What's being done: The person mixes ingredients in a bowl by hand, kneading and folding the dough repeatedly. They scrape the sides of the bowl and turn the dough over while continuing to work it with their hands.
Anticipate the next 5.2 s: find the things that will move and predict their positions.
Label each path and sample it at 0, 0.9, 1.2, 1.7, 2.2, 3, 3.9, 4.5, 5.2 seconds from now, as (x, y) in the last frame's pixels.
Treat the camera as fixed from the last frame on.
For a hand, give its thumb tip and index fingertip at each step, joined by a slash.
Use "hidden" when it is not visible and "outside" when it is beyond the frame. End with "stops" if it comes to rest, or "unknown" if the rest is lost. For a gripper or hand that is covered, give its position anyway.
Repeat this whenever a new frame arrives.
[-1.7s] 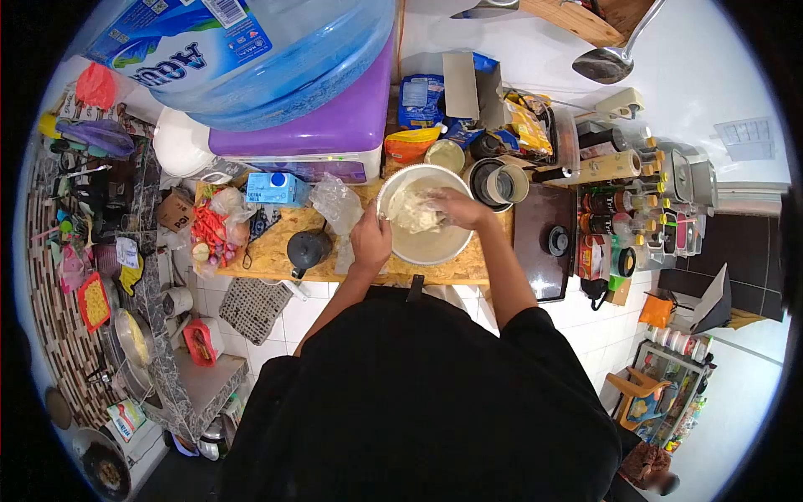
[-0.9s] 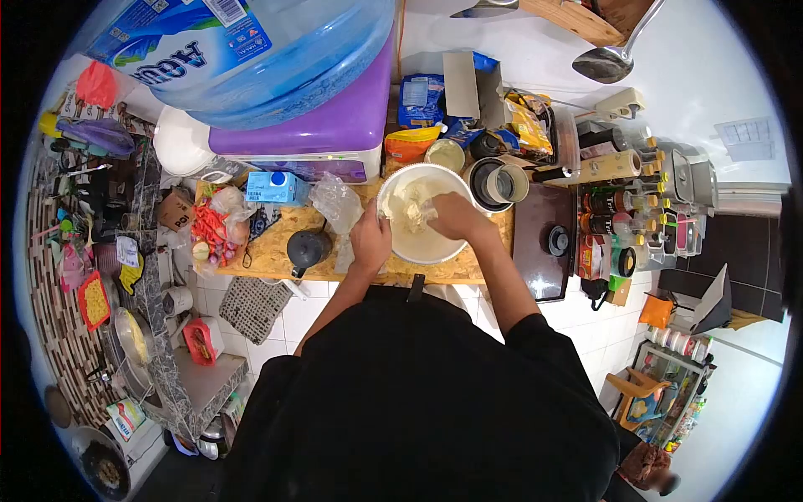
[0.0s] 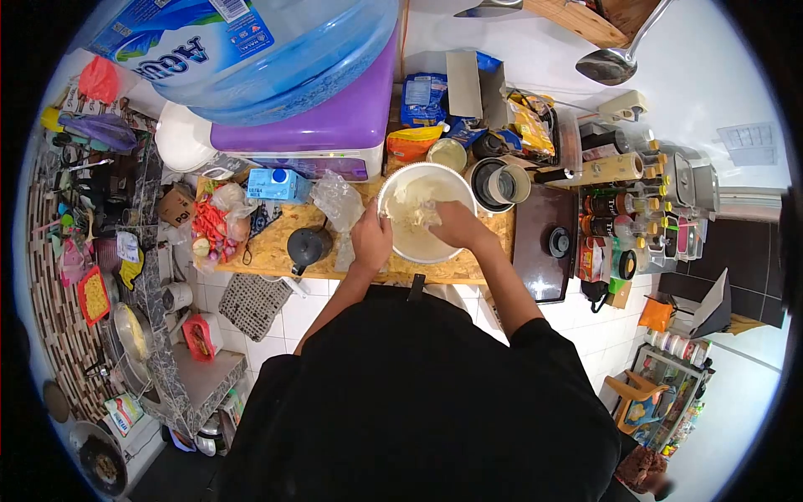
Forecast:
pale yellow dough: (415, 211) (417, 212) (411, 209) (406, 211) (408, 202) (405, 210) (408, 208) (404, 212) (398, 213)
right hand: (427, 226)/(431, 213) (424, 220)/(421, 214) (418, 203)/(420, 197) (414, 230)/(417, 202) (408, 217)/(419, 196) (410, 229)/(413, 219) (411, 222)/(416, 217) (435, 206)/(433, 193) (408, 234)/(404, 228)

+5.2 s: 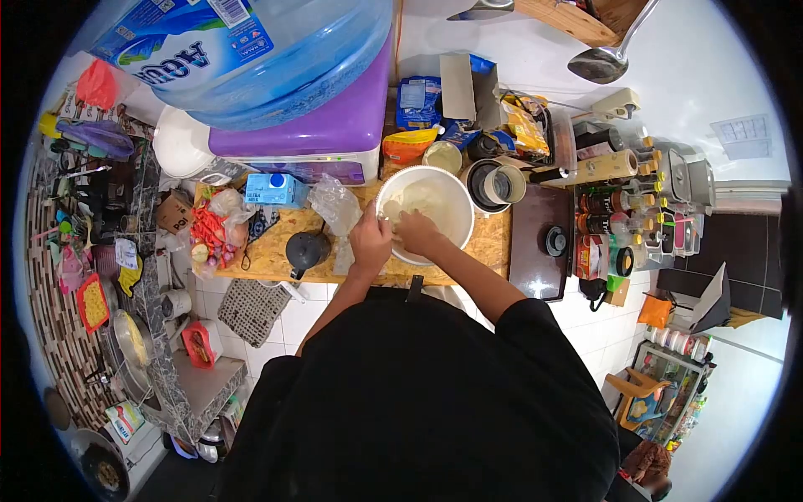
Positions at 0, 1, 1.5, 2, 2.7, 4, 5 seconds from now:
pale yellow dough: (395, 216) (409, 207) (405, 203) (407, 206) (399, 205) (402, 214) (396, 221)
right hand: (405, 236)/(401, 231) (411, 208)/(413, 208) (420, 208)/(426, 204) (433, 214)/(437, 204) (406, 217)/(406, 203) (420, 235)/(415, 208) (408, 235)/(408, 231)

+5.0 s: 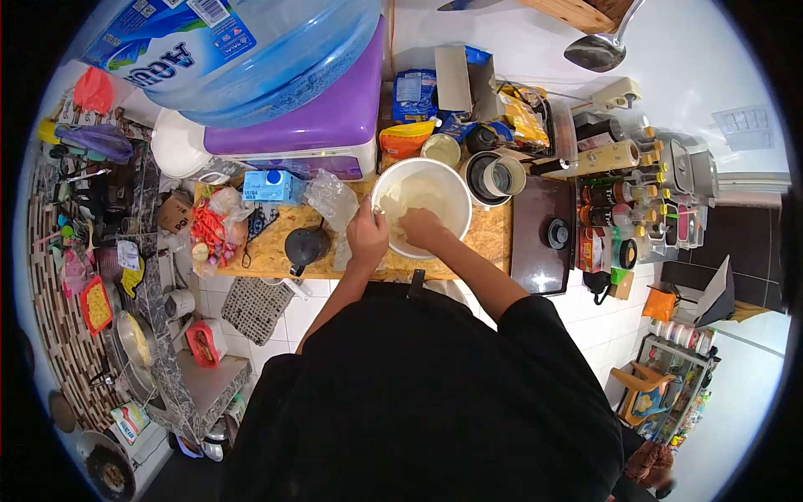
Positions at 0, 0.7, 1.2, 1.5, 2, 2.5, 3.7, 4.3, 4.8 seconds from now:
pale yellow dough: (395, 216) (407, 206) (402, 203) (403, 201) (403, 206) (397, 203) (400, 211) (401, 199) (400, 202)
right hand: (407, 229)/(408, 225) (410, 198)/(404, 194) (402, 212)/(400, 203) (416, 211)/(414, 197) (426, 196)/(430, 188) (411, 218)/(407, 214) (406, 233)/(408, 208) (409, 209)/(417, 190) (399, 217)/(402, 204)

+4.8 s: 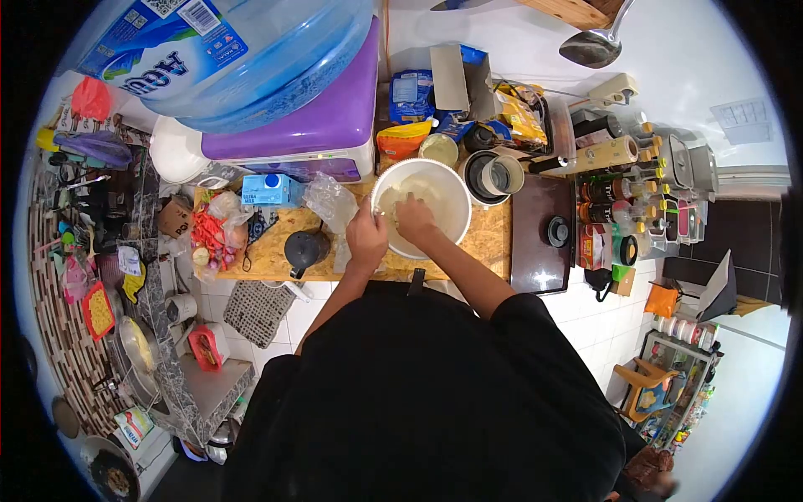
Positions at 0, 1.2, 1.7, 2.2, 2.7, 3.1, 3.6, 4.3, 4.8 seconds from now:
pale yellow dough: (399, 203) (404, 202) (402, 200) (396, 207) (415, 217) (398, 200) (401, 205) (394, 220) (413, 211)
right hand: (398, 218)/(401, 205) (419, 222)/(417, 215) (414, 202)/(417, 186) (405, 219)/(406, 206) (429, 201)/(417, 197) (401, 217)/(416, 186) (411, 216)/(419, 201) (399, 231)/(401, 218) (414, 209)/(407, 198)

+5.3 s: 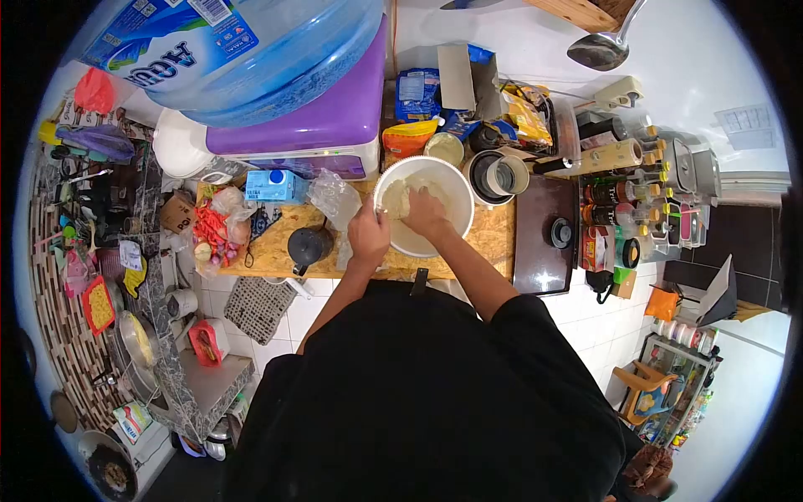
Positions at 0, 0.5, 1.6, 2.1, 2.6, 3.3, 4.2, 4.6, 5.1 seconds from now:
pale yellow dough: (400, 200) (400, 204) (398, 209) (415, 207) (399, 199) (404, 204) (406, 195) (416, 190) (404, 194)
right hand: (400, 216)/(410, 186) (414, 218)/(421, 205) (409, 225)/(409, 217) (429, 221)/(427, 207) (403, 213)/(411, 187) (419, 219)/(412, 200) (408, 209)/(408, 193) (423, 196)/(431, 187) (412, 209)/(416, 194)

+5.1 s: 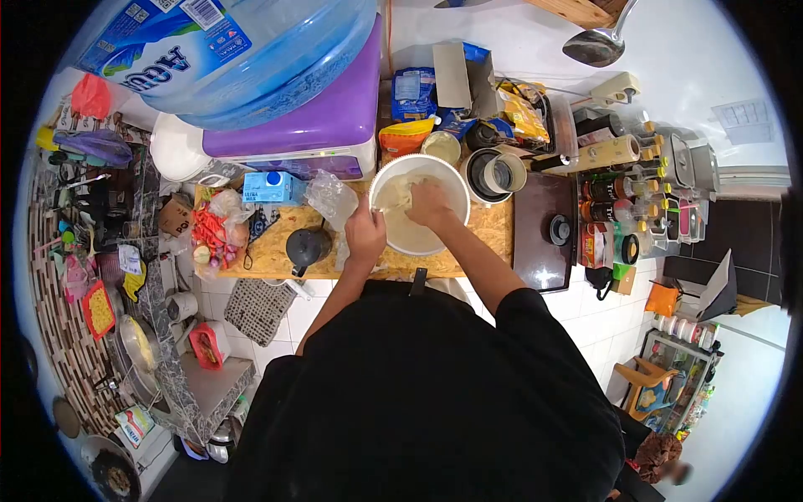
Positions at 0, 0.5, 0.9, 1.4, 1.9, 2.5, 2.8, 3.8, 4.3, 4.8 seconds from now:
right hand: (409, 208)/(414, 193) (408, 211)/(414, 202) (393, 230)/(397, 218) (405, 198)/(409, 187) (406, 221)/(402, 213) (417, 207)/(411, 200) (401, 203)/(404, 199) (436, 212)/(434, 203) (415, 203)/(415, 191) (421, 201)/(415, 185)

